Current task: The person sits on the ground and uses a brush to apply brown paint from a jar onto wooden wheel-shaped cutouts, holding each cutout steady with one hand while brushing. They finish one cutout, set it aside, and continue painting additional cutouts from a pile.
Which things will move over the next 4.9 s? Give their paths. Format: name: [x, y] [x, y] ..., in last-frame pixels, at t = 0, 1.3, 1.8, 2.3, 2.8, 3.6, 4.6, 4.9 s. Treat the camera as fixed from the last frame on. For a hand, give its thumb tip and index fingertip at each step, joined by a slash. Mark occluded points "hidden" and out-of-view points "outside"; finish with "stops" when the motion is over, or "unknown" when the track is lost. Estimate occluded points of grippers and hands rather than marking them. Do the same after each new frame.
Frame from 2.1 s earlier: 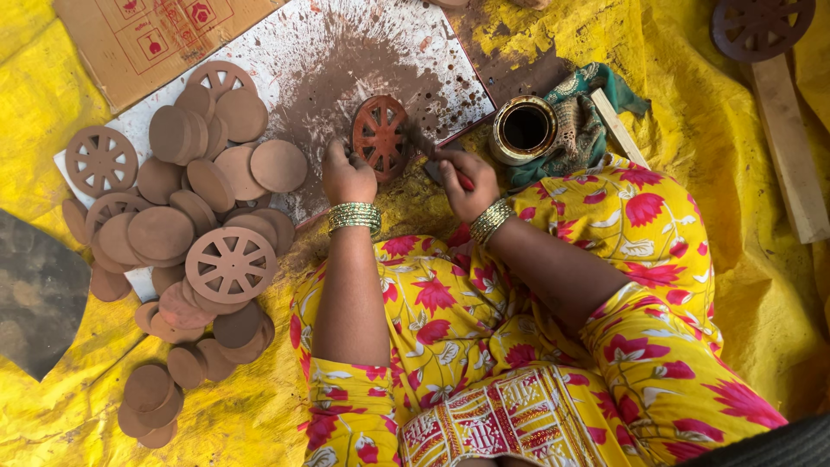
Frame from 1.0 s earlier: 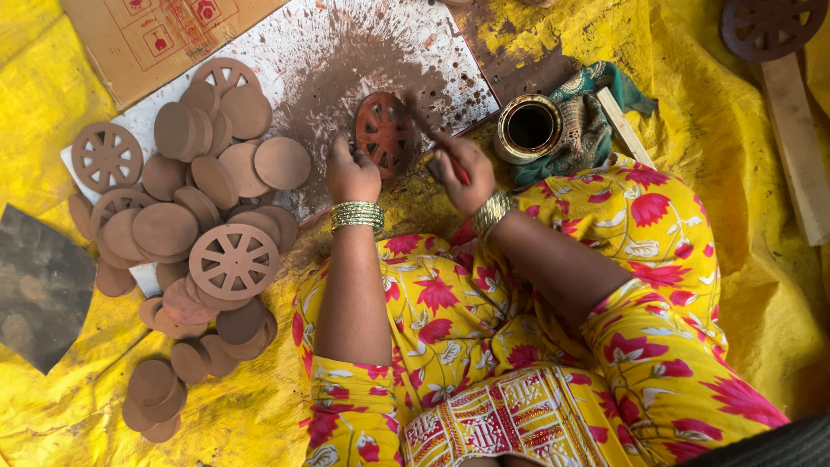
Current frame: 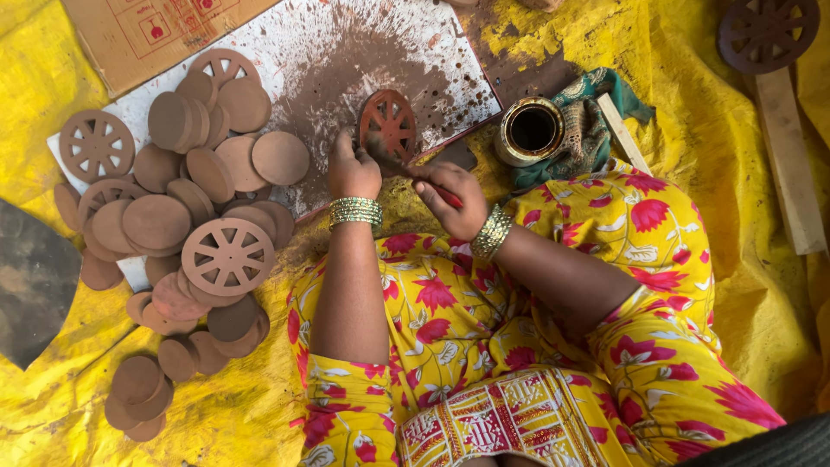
red-handled paintbrush: [414, 175] [418, 183] [415, 189] [409, 167] [421, 156] [438, 150] [431, 190] [440, 172]
left hand: [359, 150]/[344, 125] [358, 150]/[343, 130] [358, 149]/[347, 127] [358, 150]/[347, 128] [355, 146]/[342, 130] [353, 147]/[341, 139] [351, 149]/[344, 144] [351, 153]/[341, 149]
right hand: [421, 188]/[413, 173] [428, 196]/[417, 184] [419, 205]/[409, 188] [407, 201]/[404, 169] [420, 172]/[420, 149] [437, 162]/[438, 142] [442, 192]/[432, 193] [454, 174]/[441, 173]

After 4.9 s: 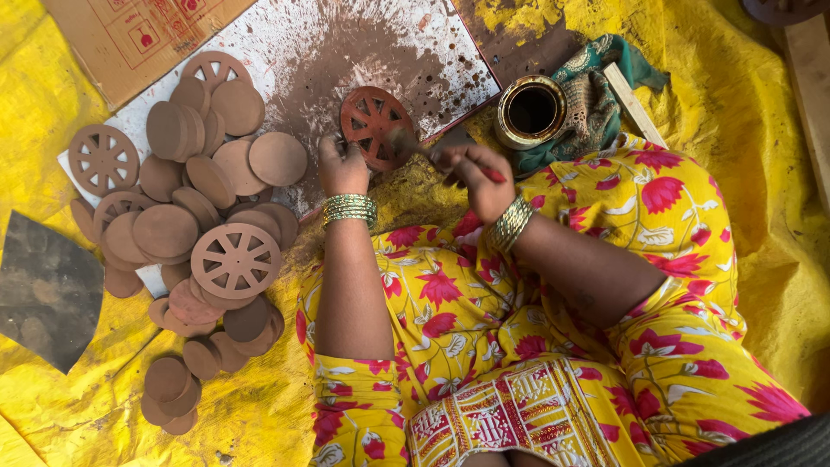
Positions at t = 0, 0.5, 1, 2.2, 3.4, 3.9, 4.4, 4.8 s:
red-handled paintbrush: [444, 158] [438, 181] [458, 137] [453, 122] [421, 154] [424, 143] [421, 168] [417, 176]
reddish-brown spoked wheel cutout: [376, 128] [374, 130] [371, 128] [390, 130] [368, 168] [363, 152] stops
left hand: [354, 144]/[344, 140] [348, 137]/[339, 137] [344, 144]/[325, 133] [373, 138]/[365, 127] [345, 144]/[327, 126] [338, 139]/[325, 118] [335, 141]/[328, 126] [334, 134]/[332, 125]
right hand: [458, 159]/[445, 159] [451, 182]/[438, 181] [480, 129]/[456, 126] [469, 124]/[456, 114] [428, 164]/[419, 152] [428, 157]/[423, 135] [432, 176]/[421, 169] [429, 179]/[415, 175]

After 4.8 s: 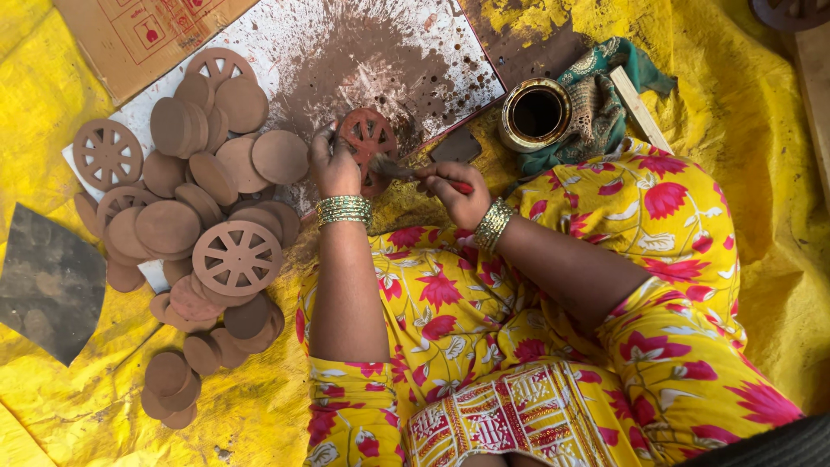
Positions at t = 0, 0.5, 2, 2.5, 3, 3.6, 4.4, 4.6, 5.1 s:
red-handled paintbrush: [420, 176] [423, 178] [444, 136] [429, 153] [426, 164] [426, 151] [411, 180] [407, 179] [418, 156]
reddish-brown spoked wheel cutout: [366, 150] [367, 151] [382, 139] [384, 152] [388, 172] [362, 167] [363, 166] stops
left hand: [338, 132]/[336, 123] [339, 134]/[336, 125] [345, 136]/[344, 130] [350, 137]/[356, 134] [359, 158]/[335, 115] [339, 141]/[309, 118] [325, 136]/[319, 122] [320, 131]/[318, 114] [323, 130]/[318, 114]
right hand: [431, 180]/[418, 175] [429, 183]/[418, 172] [455, 164]/[447, 145] [440, 173]/[429, 158] [435, 183]/[422, 167] [430, 173]/[422, 144] [412, 196]/[407, 179] [420, 193]/[407, 175] [421, 174]/[416, 151]

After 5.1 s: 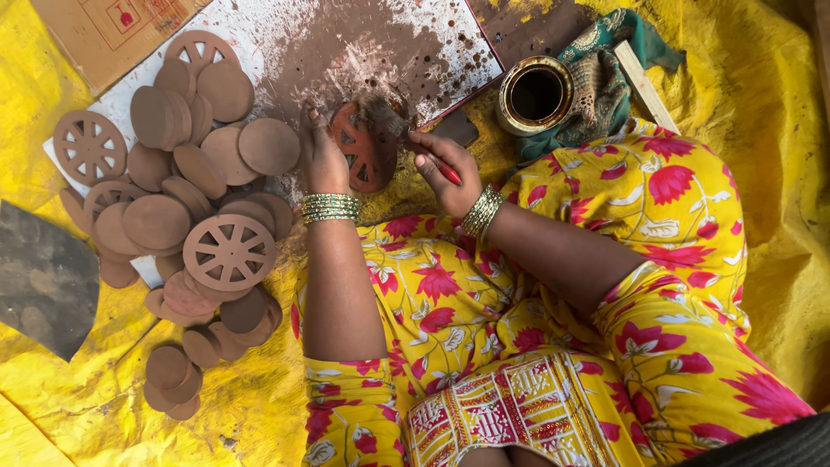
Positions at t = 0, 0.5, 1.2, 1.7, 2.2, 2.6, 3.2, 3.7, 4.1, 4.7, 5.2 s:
red-handled paintbrush: [414, 141] [425, 135] [403, 196] [403, 207] [429, 170] [502, 128] [531, 97] [536, 64] [526, 92] [537, 113] [533, 76]
reddish-brown spoked wheel cutout: [362, 147] [366, 143] [370, 138] [371, 137] [372, 138] [377, 139] [386, 148] [363, 105] outside outside outside
left hand: [314, 115]/[309, 99] [318, 114]/[312, 94] [306, 117]/[323, 98] [309, 116]/[321, 98] [307, 113]/[322, 95] [350, 125]/[334, 98] [369, 139]/[363, 125] [340, 103]/[327, 102] outside outside [433, 72]/[415, 47]
right hand: [417, 160]/[411, 136] [424, 147]/[419, 128] [415, 214]/[401, 195] [418, 230]/[398, 212] [444, 202]/[432, 182] [529, 163]/[513, 132] [551, 115]/[539, 96] [564, 72]/[549, 57] [555, 93]/[538, 81] [569, 127]/[550, 111] [553, 91]/[554, 78]

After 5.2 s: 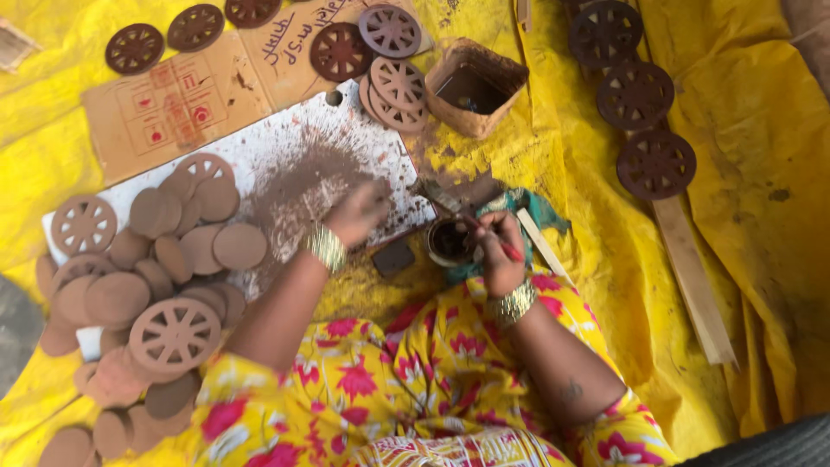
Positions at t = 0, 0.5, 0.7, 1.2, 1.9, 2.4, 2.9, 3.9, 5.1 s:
red-handled paintbrush: [467, 219] [511, 200] [517, 197] [496, 216] [478, 227] [471, 233] [464, 250] [461, 246] [511, 222]
tan spoked wheel cutout: [397, 83] [397, 83] [397, 83] [397, 83] [397, 83] [397, 83] [396, 82] [399, 112] [350, 230]
left hand: [391, 205]/[381, 183] [239, 241]/[227, 232] [257, 224]/[259, 211] [326, 236]/[321, 227] [312, 258]/[308, 248] [342, 252]/[334, 238] [412, 133]/[419, 99] [409, 145]/[415, 133] [362, 216]/[356, 213]
right hand: [481, 232]/[483, 223] [520, 193]/[518, 192] [524, 190]/[523, 188] [493, 219]/[498, 214] [474, 229]/[476, 226] [467, 236]/[469, 230] [459, 259]/[460, 251] [456, 253]/[457, 247] [515, 221]/[511, 216]

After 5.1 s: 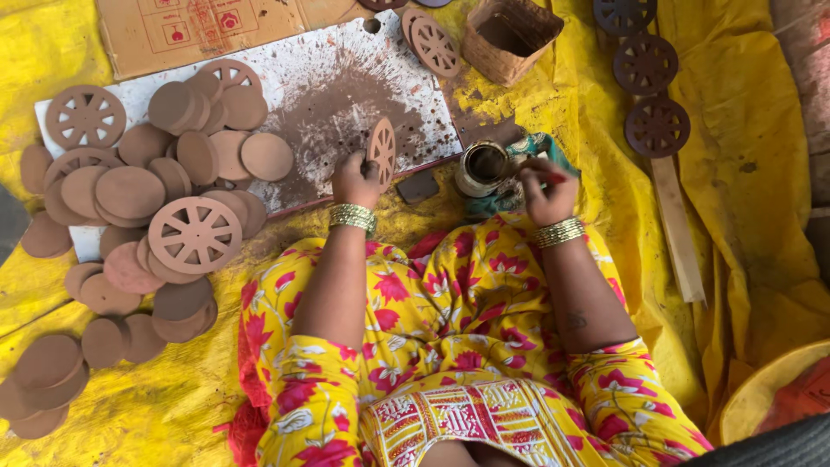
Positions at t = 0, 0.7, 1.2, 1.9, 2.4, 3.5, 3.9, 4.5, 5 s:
red-handled paintbrush: [524, 170] [499, 126] [445, 171] [452, 167] [440, 170] [420, 180] [427, 178] [433, 166] [419, 180]
tan spoked wheel cutout: [381, 153] [381, 144] [383, 152] [386, 150] [384, 148] [372, 148] [375, 151] [377, 151] [365, 147]
left hand: [374, 159]/[367, 155] [384, 154]/[372, 140] [381, 163]/[378, 145] [379, 168]/[373, 157] [379, 165]/[367, 149] [364, 169]/[353, 156] [369, 167]/[357, 152] [361, 165]/[351, 154] [359, 164]/[346, 150]
right hand: [528, 169]/[523, 165] [523, 140]/[512, 141] [458, 173]/[453, 164] [458, 169]/[452, 162] [447, 176]/[443, 167] [425, 188]/[421, 177] [430, 182]/[426, 174] [438, 175]/[434, 164] [423, 183]/[417, 175]

